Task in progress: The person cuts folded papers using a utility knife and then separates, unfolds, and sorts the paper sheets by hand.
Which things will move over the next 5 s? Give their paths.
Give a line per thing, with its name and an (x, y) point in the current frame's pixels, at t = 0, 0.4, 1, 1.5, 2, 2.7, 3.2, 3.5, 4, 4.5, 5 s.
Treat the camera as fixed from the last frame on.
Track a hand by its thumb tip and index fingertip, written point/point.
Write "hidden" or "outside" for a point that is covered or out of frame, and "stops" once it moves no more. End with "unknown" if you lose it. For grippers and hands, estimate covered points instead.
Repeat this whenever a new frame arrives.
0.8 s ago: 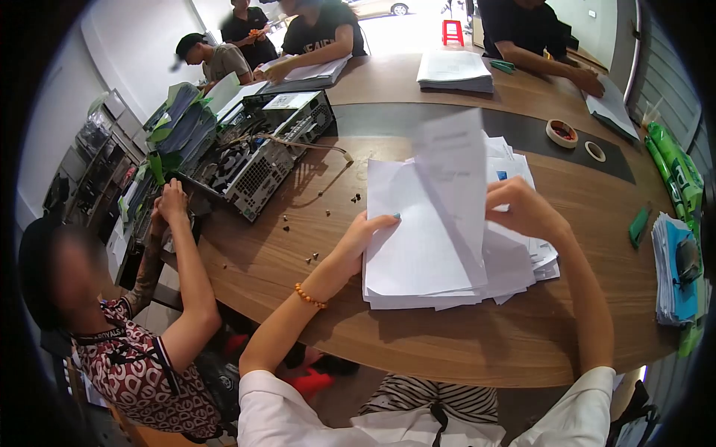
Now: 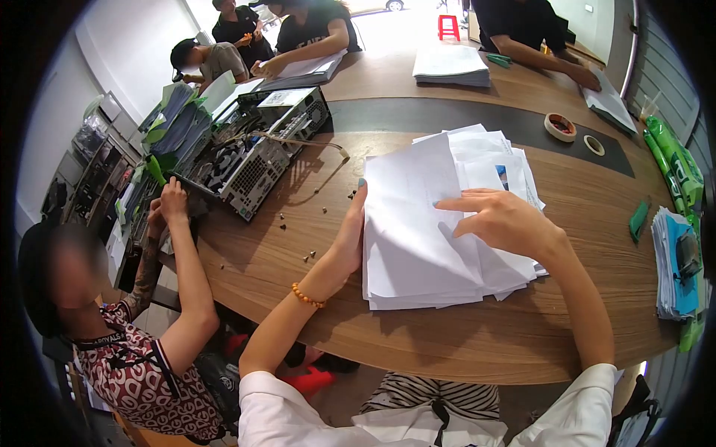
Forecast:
stack of white paper: (423, 299) (428, 291) (427, 294) (428, 286) (430, 287) (428, 283) (419, 275) (410, 299) (384, 294) (375, 289) (379, 292)
white sheet with faint text: (416, 218) (422, 219) (425, 218) (421, 213) (421, 215) (411, 215) (402, 239) hidden hidden hidden hidden
white sheet with small picture: (500, 255) (500, 255) (495, 219) (500, 199) (518, 156) (472, 173) (433, 211) (412, 226) (418, 233) (433, 237) (425, 234)
sheet with colorful red print: hidden hidden hidden hidden (485, 176) (485, 176) (485, 176) (485, 176) (485, 176) (488, 207) (487, 206)
left hand: (369, 180)/(397, 191) (392, 213)/(397, 212) (393, 215)/(392, 213) (390, 211)/(391, 211) (388, 211)/(394, 208) (390, 212)/(395, 209) (389, 211)/(397, 208) (384, 200)/(396, 203) (392, 214)/(395, 212) stops
right hand: (472, 226)/(463, 236) (477, 212)/(457, 201) (493, 196)/(497, 187) (520, 166)/(526, 170) (562, 124)/(559, 117) (514, 128)/(491, 126) (455, 203)/(448, 174) (462, 208)/(433, 195) (461, 197)/(451, 165) (520, 171)/(519, 162) (506, 172)/(510, 160)

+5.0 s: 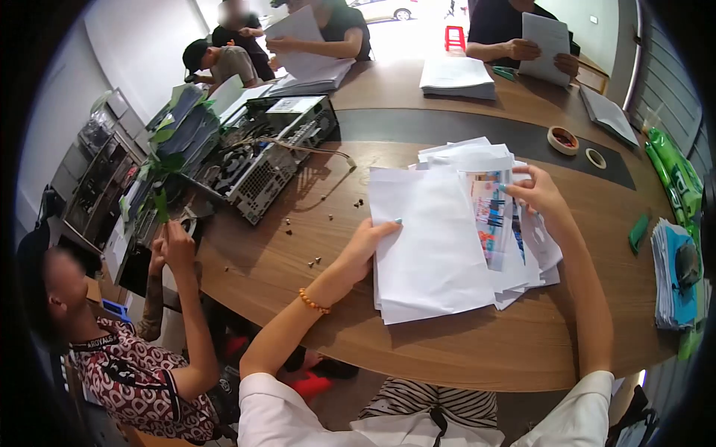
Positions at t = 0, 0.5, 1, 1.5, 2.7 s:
stack of white paper: (383, 299) (381, 299) (428, 307) stops
sheet with colorful red print: (490, 218) (520, 116) (434, 231) (432, 235) (429, 239)
sheet with blue photo: (519, 237) (519, 237) (519, 237) (519, 237) (504, 231)
right hand: (509, 185)/(513, 173) (545, 140)/(536, 127) (485, 250)/(467, 254) (484, 254)/(466, 260) (493, 202)/(491, 200)

